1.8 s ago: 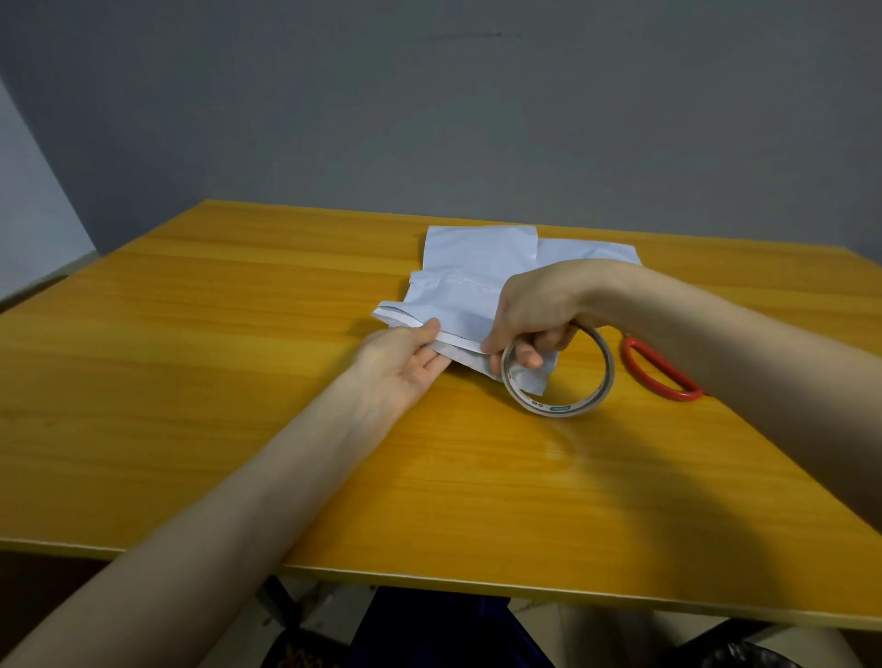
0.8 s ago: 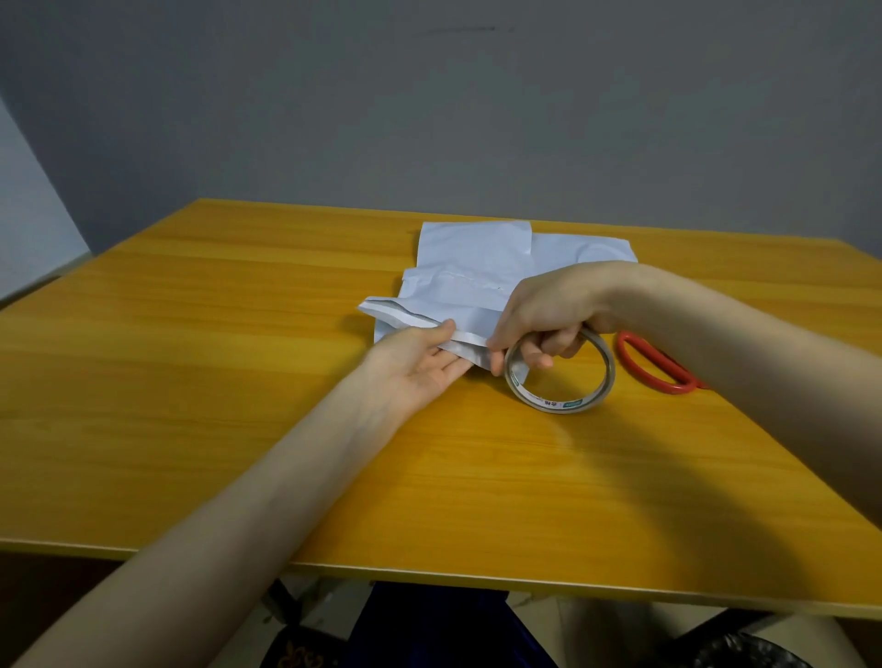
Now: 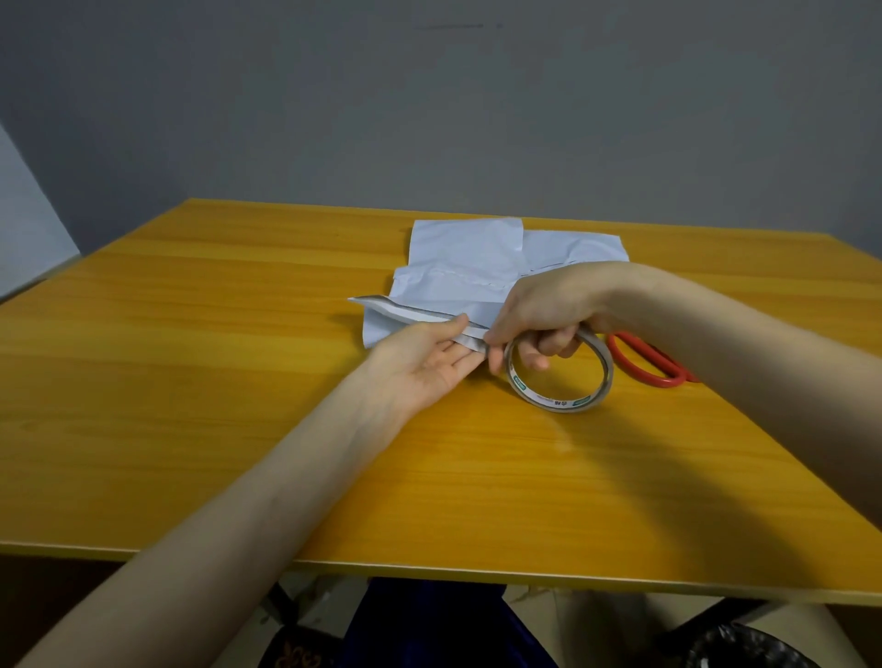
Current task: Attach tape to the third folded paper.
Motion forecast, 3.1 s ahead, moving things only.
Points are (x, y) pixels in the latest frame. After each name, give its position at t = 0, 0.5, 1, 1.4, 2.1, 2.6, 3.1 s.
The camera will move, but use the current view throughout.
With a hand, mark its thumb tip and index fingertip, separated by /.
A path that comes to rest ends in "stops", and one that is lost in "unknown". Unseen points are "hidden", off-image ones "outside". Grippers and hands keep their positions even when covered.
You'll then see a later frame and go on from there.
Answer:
white folded paper: (438, 298) (441, 299) (446, 299) (445, 295) (419, 283) (441, 344) (445, 348)
roll of double-sided tape: (558, 369) (569, 365) (573, 363) (582, 365) (594, 369) (592, 363) hidden
left hand: (474, 323)/(485, 314) (470, 326)/(479, 312) (469, 321)/(483, 311) (485, 305)/(497, 315) (538, 318)/(544, 305) (535, 326)/(533, 321) (529, 341)/(522, 337)
right hand: (486, 340)/(495, 374) (488, 336)/(503, 375) (503, 331)/(508, 360) (509, 328)/(516, 357) (525, 333)/(529, 364) (536, 326)/(537, 344) (546, 359)/(555, 366)

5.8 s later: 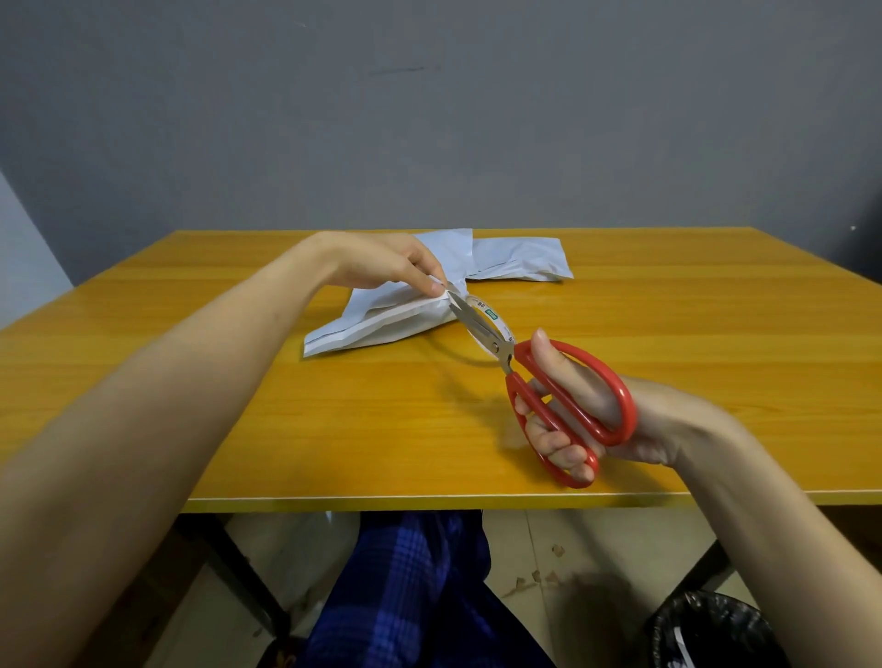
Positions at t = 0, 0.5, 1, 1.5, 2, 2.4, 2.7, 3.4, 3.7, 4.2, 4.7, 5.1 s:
white folded paper: (389, 309) (388, 312) (389, 310) (388, 311) (383, 308) (385, 309) (384, 310) (384, 311) (381, 307) (385, 316) (402, 296) (395, 292)
roll of double-sided tape: (484, 325) (482, 326) (485, 328) (487, 330) (482, 328) (487, 343) (487, 343) (487, 343) (472, 338) (481, 313) stops
red-handled scissors: hidden hidden (534, 380) (531, 380) (523, 366) (532, 337) (549, 313) (543, 306) (534, 295) stops
white tape backing strip: hidden hidden hidden hidden hidden (377, 326) (375, 328) (375, 322) (372, 320) (385, 326) (397, 309) (395, 313)
left hand: (443, 294)/(442, 309) (440, 298)/(438, 308) (442, 300)/(438, 308) (440, 302)/(434, 310) (444, 296)/(437, 303) (443, 299)/(440, 303) (442, 301)/(438, 303) (450, 304)/(446, 292) (449, 296)/(445, 288) (449, 294)/(458, 294) (382, 263)/(375, 279) (334, 293)/(327, 354)

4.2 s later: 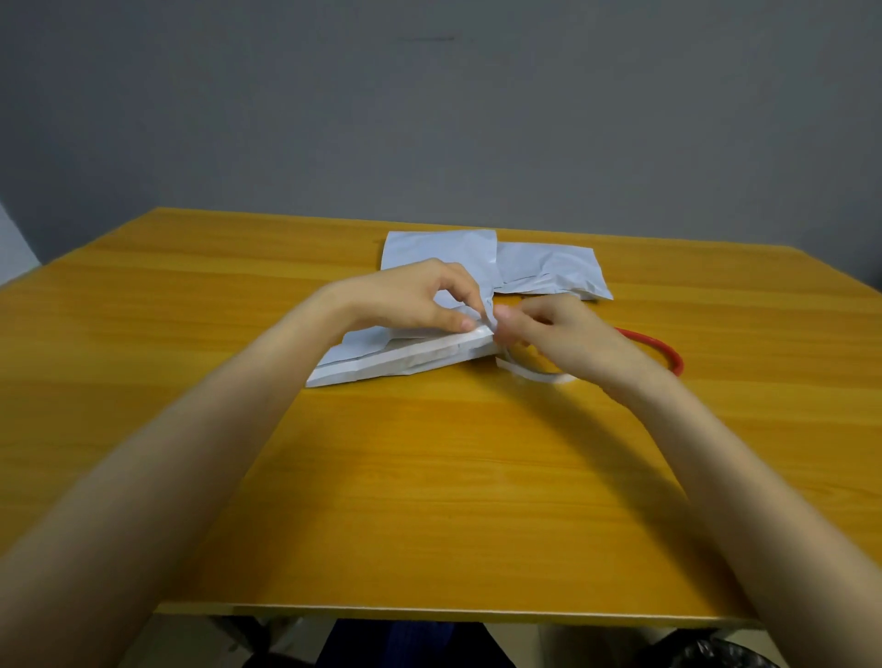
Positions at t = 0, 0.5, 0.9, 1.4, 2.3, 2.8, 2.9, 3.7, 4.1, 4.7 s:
white folded paper: (402, 344) (424, 320) (418, 319) (424, 318) (378, 286) (397, 284) (397, 285) (394, 288) (394, 290) (370, 297)
white tape backing strip: (402, 357) (417, 336) (417, 345) (430, 337) (473, 318) (476, 326) (476, 328) (475, 322) (476, 329) (478, 338)
left hand: (483, 323)/(494, 325) (402, 278)/(393, 299) (346, 328)/(331, 393) (362, 334)/(364, 338) (349, 338)/(357, 325) (344, 332)/(350, 317) (343, 329)/(351, 313) (342, 333)/(358, 325) stops
right hand: (486, 307)/(493, 343) (499, 313)/(501, 339) (499, 323)/(500, 347) (502, 331)/(514, 353) (357, 320)/(352, 320) (353, 323)/(347, 323) (353, 320)/(346, 321) (350, 324)/(344, 329) (350, 327)/(345, 334) (360, 328)/(354, 337)

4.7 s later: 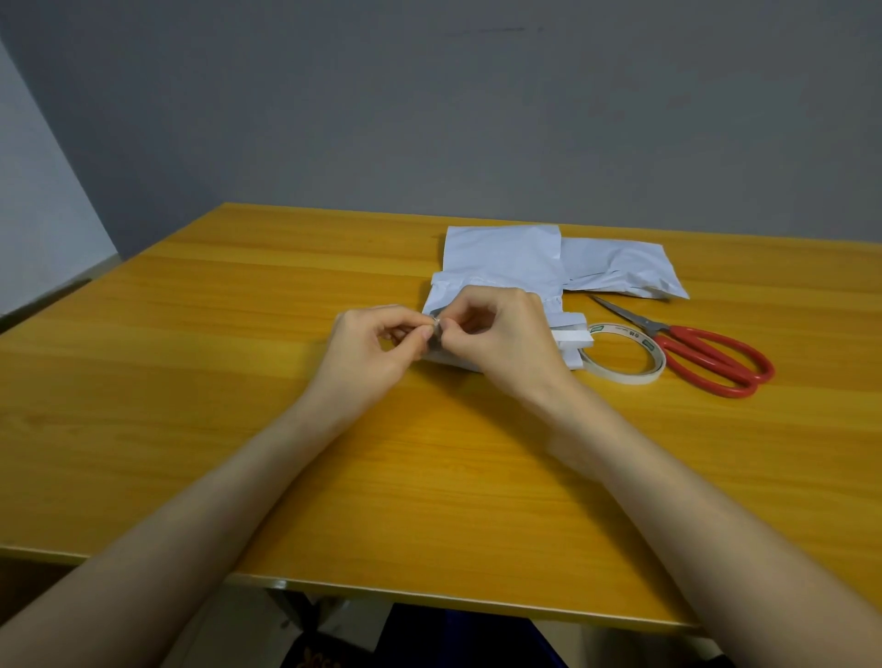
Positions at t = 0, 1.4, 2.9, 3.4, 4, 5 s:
white folded paper: (455, 292) (453, 303) (466, 294) (476, 300) (484, 307) (486, 308)
white tape backing strip: (565, 336) (458, 313) (463, 340) (479, 323) (502, 338) (505, 340)
left hand: (432, 326)/(448, 323) (422, 318)/(434, 320) (449, 317)/(441, 312) (437, 314)/(441, 309) (437, 315)/(439, 312) (457, 316)/(472, 312)
right hand: (442, 322)/(437, 332) (470, 302)/(466, 310) (443, 315)/(461, 309) (494, 316)/(478, 330) (496, 327)/(498, 289) (499, 330)/(500, 337)

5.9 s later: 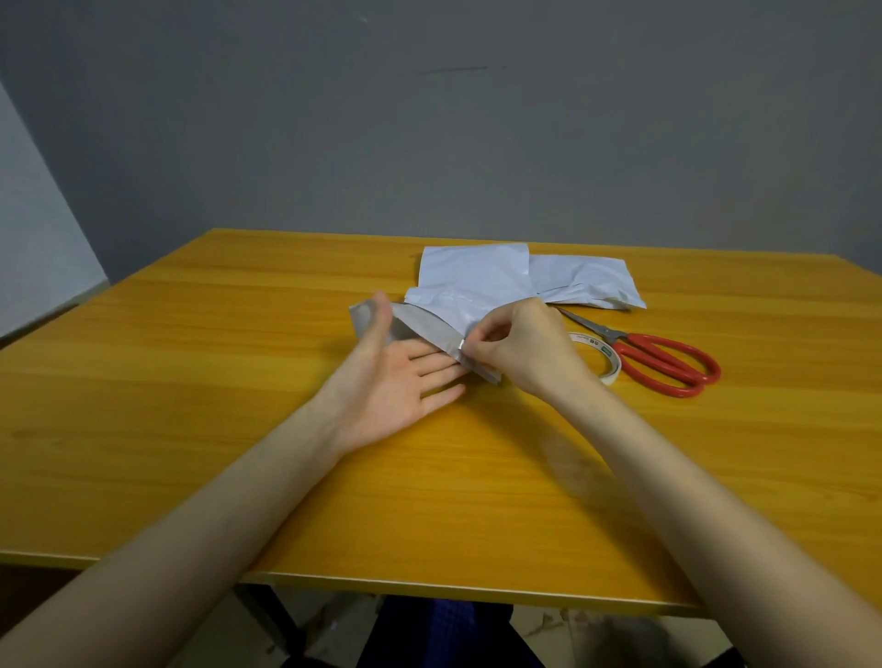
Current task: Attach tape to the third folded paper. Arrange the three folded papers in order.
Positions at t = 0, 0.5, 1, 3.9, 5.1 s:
white folded paper: (444, 318) (441, 317) (435, 318) (472, 340) (480, 359)
white tape backing strip: (463, 346) (483, 348) (471, 338) (877, 466) outside
left hand: (393, 282)/(463, 341) (449, 332)/(458, 333) (461, 326)/(482, 324) (494, 371)/(509, 360) outside
right hand: (466, 339)/(461, 347) (497, 342)/(469, 340) (466, 326)/(472, 341) (790, 390)/(800, 395) outside

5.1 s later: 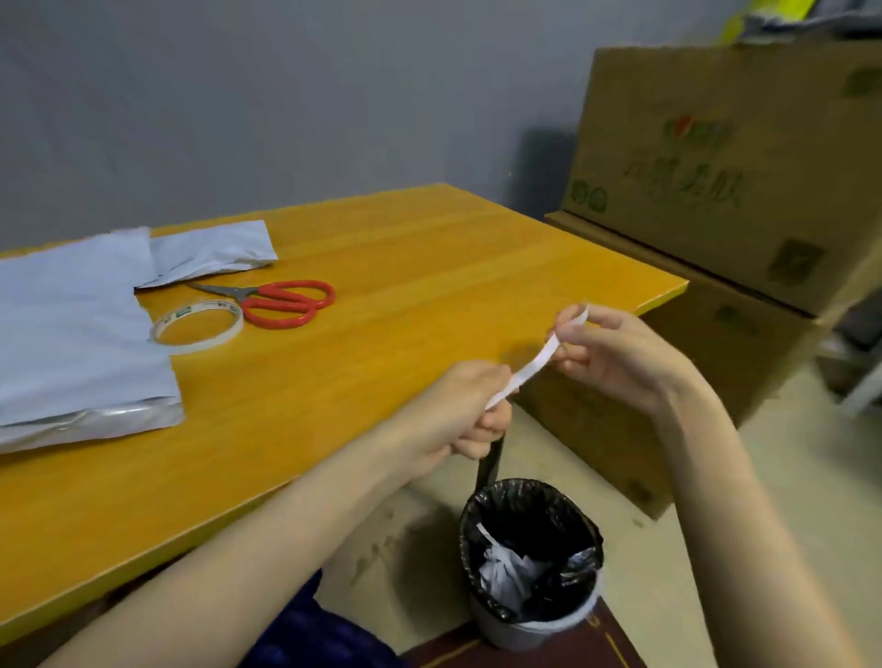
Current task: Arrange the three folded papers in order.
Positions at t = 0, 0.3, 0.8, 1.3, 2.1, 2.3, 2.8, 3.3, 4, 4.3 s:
white folded paper: (69, 351) (69, 351) (69, 351) (69, 351) (69, 351) (69, 351) (69, 351) (25, 364) (20, 347) (19, 341)
white tape backing strip: (535, 362) (594, 463) (556, 516) (537, 530) hidden hidden hidden hidden hidden hidden
left hand: (505, 367)/(508, 390) (547, 491)/(562, 486) (515, 514)/(518, 517) (524, 499)/(537, 492) (147, 289)/(174, 217) outside outside outside outside outside
right hand: (554, 336)/(556, 328) (606, 454)/(617, 453) (568, 534)/(567, 534) (550, 508)/(536, 502) (236, 322)/(198, 277) (230, 352)/(154, 321) (175, 388)/(131, 357) (130, 361)/(134, 360) (126, 357)/(143, 344) (107, 318)/(116, 312)

